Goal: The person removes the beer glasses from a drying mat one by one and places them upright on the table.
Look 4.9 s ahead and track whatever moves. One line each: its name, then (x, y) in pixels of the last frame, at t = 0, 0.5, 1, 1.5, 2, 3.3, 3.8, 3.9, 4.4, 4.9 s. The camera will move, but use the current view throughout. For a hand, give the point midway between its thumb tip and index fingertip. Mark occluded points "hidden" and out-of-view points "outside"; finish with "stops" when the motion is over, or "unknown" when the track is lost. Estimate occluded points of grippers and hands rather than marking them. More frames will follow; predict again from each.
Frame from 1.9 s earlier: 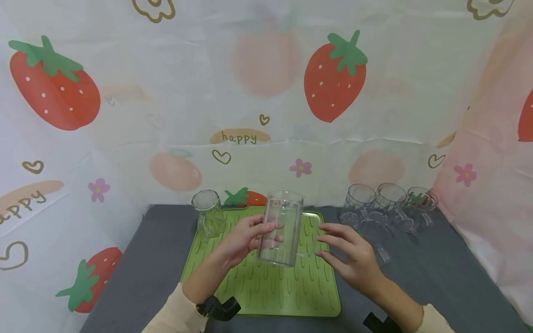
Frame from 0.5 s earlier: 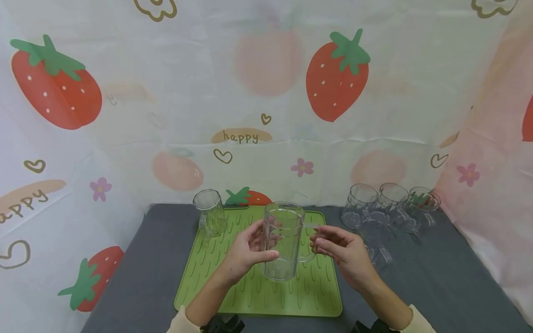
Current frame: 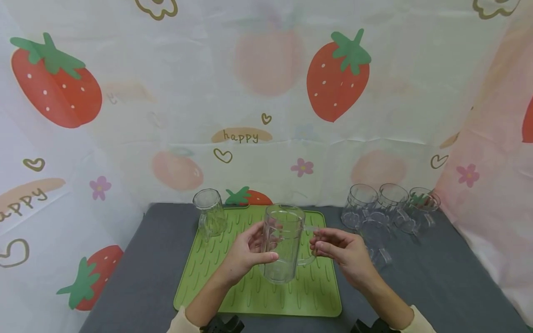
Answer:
clear beer mug: (284, 243) (285, 242) (299, 231) (334, 210) (363, 203) (428, 207) (427, 219) (425, 224) (411, 236) (405, 241)
left hand: (273, 230) (276, 230) (274, 231) (244, 232) (222, 237) (192, 261) (191, 272) (192, 273) (192, 280) (193, 280)
right hand: (309, 234) (311, 233) (326, 227) (358, 214) (384, 212) (441, 221) (435, 233) (432, 236) (419, 244) (414, 251)

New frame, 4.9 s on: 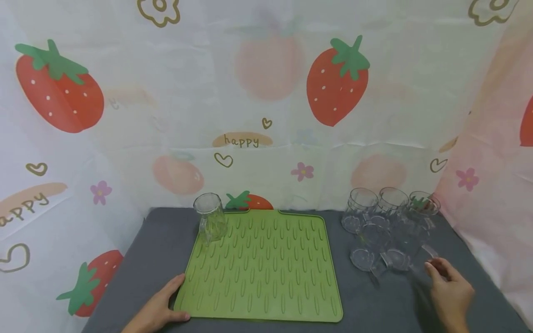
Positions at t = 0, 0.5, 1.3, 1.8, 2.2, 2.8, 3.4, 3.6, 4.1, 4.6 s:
right hand: (415, 254) (410, 258) (411, 255) (415, 239) (389, 218) (327, 201) (274, 210) (259, 215) (227, 227) (209, 231)

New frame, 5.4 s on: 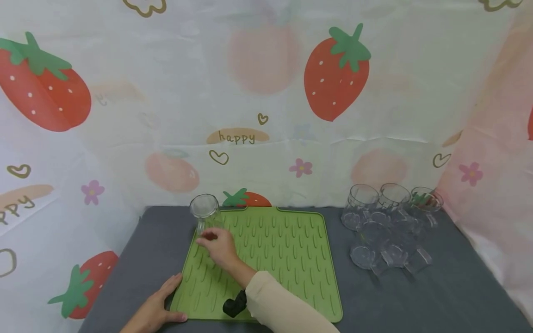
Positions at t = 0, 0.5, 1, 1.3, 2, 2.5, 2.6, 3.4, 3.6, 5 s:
clear beer mug: (207, 216) (204, 217) (210, 217) (209, 217) (203, 218) (208, 218) (209, 218) (236, 226) (244, 225) (283, 223)
right hand: (199, 232) (204, 231) (216, 223) (217, 223) (217, 221) (223, 220) (225, 221) (254, 226) (261, 226) (299, 230)

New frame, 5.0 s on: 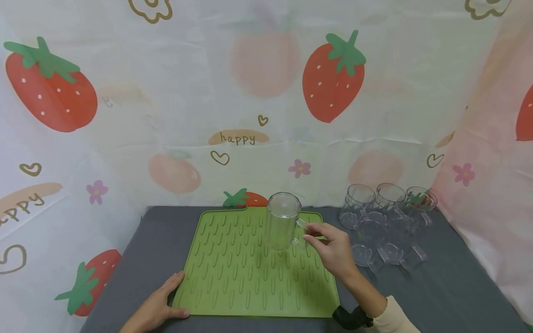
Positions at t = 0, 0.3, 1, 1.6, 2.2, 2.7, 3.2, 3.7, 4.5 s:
right hand: (298, 228) (301, 227) (301, 228) (300, 231) (301, 234) (297, 236) (294, 239) stops

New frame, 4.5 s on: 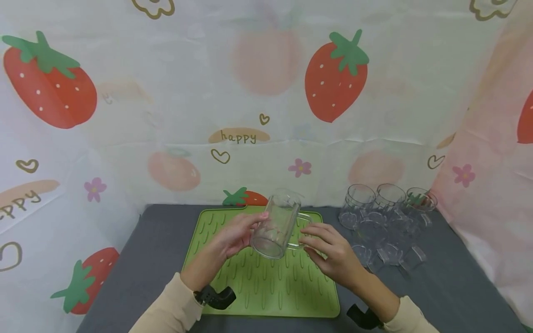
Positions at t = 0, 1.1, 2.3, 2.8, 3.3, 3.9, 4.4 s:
clear beer mug: (277, 224) (274, 229) (277, 236) (279, 237) (290, 228) (337, 202) (380, 192)
left hand: (268, 214) (264, 219) (267, 226) (267, 228) (267, 229) (236, 231) (214, 241)
right hand: (294, 239) (304, 222) (302, 227) (304, 228) (319, 224) (361, 208) (398, 204)

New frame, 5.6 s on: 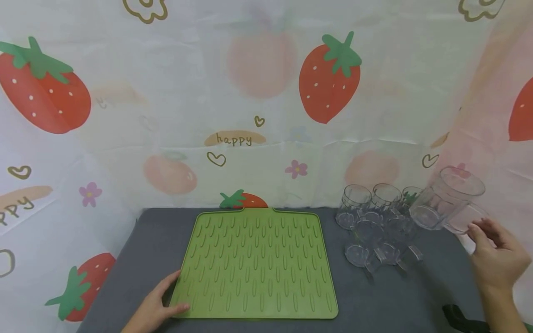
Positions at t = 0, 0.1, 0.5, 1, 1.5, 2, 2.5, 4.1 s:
clear beer mug: (446, 199) (449, 202) (456, 213) (448, 230) (436, 241) (433, 247) stops
right hand: (458, 214) (461, 216) (466, 226) (457, 243) (447, 251) (439, 258) (430, 261) (483, 240)

